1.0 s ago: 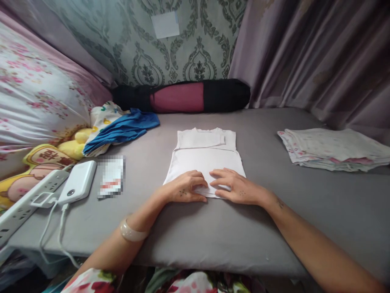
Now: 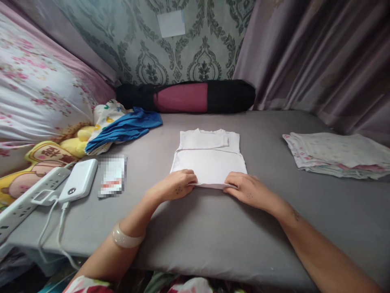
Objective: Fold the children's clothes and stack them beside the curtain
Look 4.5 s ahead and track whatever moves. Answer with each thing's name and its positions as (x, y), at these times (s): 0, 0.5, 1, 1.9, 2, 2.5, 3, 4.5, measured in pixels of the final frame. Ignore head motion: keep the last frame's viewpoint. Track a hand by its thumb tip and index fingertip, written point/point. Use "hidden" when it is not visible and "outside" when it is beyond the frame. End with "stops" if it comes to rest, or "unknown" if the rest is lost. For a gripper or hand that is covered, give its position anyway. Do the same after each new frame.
white child's shirt: (209, 158) (210, 155) (211, 166) (212, 167) (212, 166) (213, 160) stops
left hand: (192, 185)/(195, 189) (175, 171)/(179, 173) (171, 186)/(176, 188) (175, 157)/(174, 156) (175, 155)/(176, 157) (184, 151)/(182, 145) (185, 151)/(186, 142) (202, 155)/(199, 148)
right hand: (227, 188)/(229, 192) (248, 176)/(240, 176) (260, 195)/(251, 197) (255, 162)/(252, 161) (253, 159)/(251, 157) (244, 158)/(244, 151) (238, 162)/(241, 150) (222, 160)/(225, 150)

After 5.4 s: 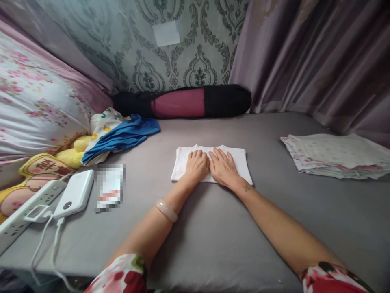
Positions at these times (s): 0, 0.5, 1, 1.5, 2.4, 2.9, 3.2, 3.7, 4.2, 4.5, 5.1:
left hand: (208, 160)/(206, 158) (209, 160)/(209, 152) (205, 161)/(200, 152) (197, 157)/(191, 149) (188, 156)/(181, 149) (189, 154)/(182, 148) (198, 158)/(191, 151) (201, 159)/(195, 150) (211, 165)/(205, 156) (185, 146)/(191, 151) (159, 149)/(163, 150)
right hand: (212, 161)/(210, 153) (212, 163)/(209, 152) (215, 162)/(215, 152) (220, 160)/(222, 150) (233, 157)/(239, 149) (230, 156)/(236, 147) (226, 159)/(233, 151) (222, 159)/(226, 149) (220, 161)/(222, 152) (207, 161)/(210, 152) (198, 160)/(203, 151)

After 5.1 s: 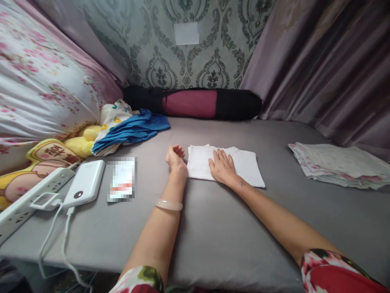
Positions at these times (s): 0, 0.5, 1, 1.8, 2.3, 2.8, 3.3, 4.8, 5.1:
left hand: (173, 146)/(177, 147) (171, 149)/(174, 148) (173, 149)/(175, 148) (171, 148)/(173, 148) (172, 148)/(175, 148) (199, 145)/(199, 144) (213, 160)/(213, 156) (212, 160)/(208, 152) (210, 156)/(206, 154)
right hand: (210, 159)/(214, 151) (199, 160)/(204, 150) (192, 158)/(195, 149) (186, 159)/(188, 148) (204, 156)/(207, 147) (208, 156)/(210, 148) (220, 159)/(221, 150) (239, 160)/(242, 153) (242, 156)/(241, 156)

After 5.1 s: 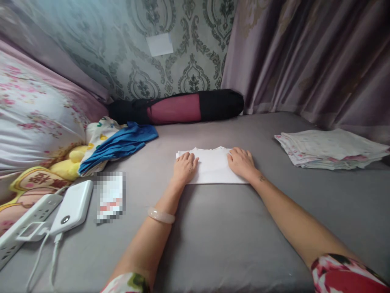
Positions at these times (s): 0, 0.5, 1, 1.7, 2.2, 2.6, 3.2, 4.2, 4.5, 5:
white child's shirt: (212, 166) (212, 167) (211, 166) (212, 153) (214, 143) (212, 156) (212, 160) stops
left hand: (197, 159)/(194, 158) (187, 153)/(189, 152) (186, 154)/(188, 154) (182, 137)/(182, 137) (184, 143)/(186, 142) (183, 163)/(188, 162) (195, 161)/(198, 158) (209, 158)/(205, 151) (206, 155)/(198, 148) (205, 156)/(197, 149)
right hand: (229, 154)/(229, 154) (233, 150)/(229, 148) (232, 150)/(230, 151) (242, 136)/(238, 136) (245, 139)/(239, 140) (246, 160)/(240, 160) (230, 156)/(224, 153) (212, 158)/(210, 150) (218, 155)/(217, 146) (219, 155)/(217, 148)

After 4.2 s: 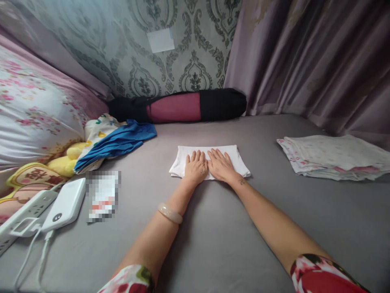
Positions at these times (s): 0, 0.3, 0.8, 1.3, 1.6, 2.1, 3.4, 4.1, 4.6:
left hand: (206, 161)/(203, 153) (202, 157)/(195, 149) (202, 158)/(194, 150) (195, 156)/(188, 150) (192, 153)/(186, 148) (191, 155)/(185, 150) (176, 148)/(179, 145) (164, 150)/(165, 146) (161, 149)/(162, 146)
right hand: (209, 161)/(208, 152) (215, 158)/(215, 149) (216, 158)/(216, 150) (221, 157)/(222, 150) (225, 154)/(227, 146) (229, 155)/(232, 148) (197, 156)/(201, 148) (186, 156)/(192, 148) (179, 155)/(182, 147)

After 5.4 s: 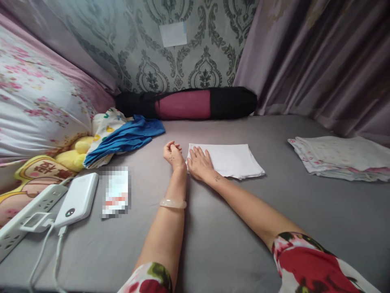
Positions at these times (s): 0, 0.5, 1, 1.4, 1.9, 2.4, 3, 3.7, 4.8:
white child's shirt: (222, 160) (222, 160) (222, 160) (222, 160) (222, 160) (222, 160) (223, 160) (223, 161) (231, 161)
left hand: (173, 145)/(173, 142) (196, 147)/(201, 144) (199, 150)/(204, 148) (201, 151)/(206, 149) (201, 151)/(206, 150) (211, 158)/(211, 154) (191, 150)/(189, 149) (189, 150)/(188, 156) (209, 143)/(203, 147)
right hand: (188, 159)/(190, 150) (209, 155)/(211, 146) (210, 156)/(211, 147) (221, 157)/(222, 148) (229, 153)/(230, 146) (233, 155)/(236, 148) (250, 147)/(248, 150) (248, 153)/(253, 160) (250, 159)/(249, 163)

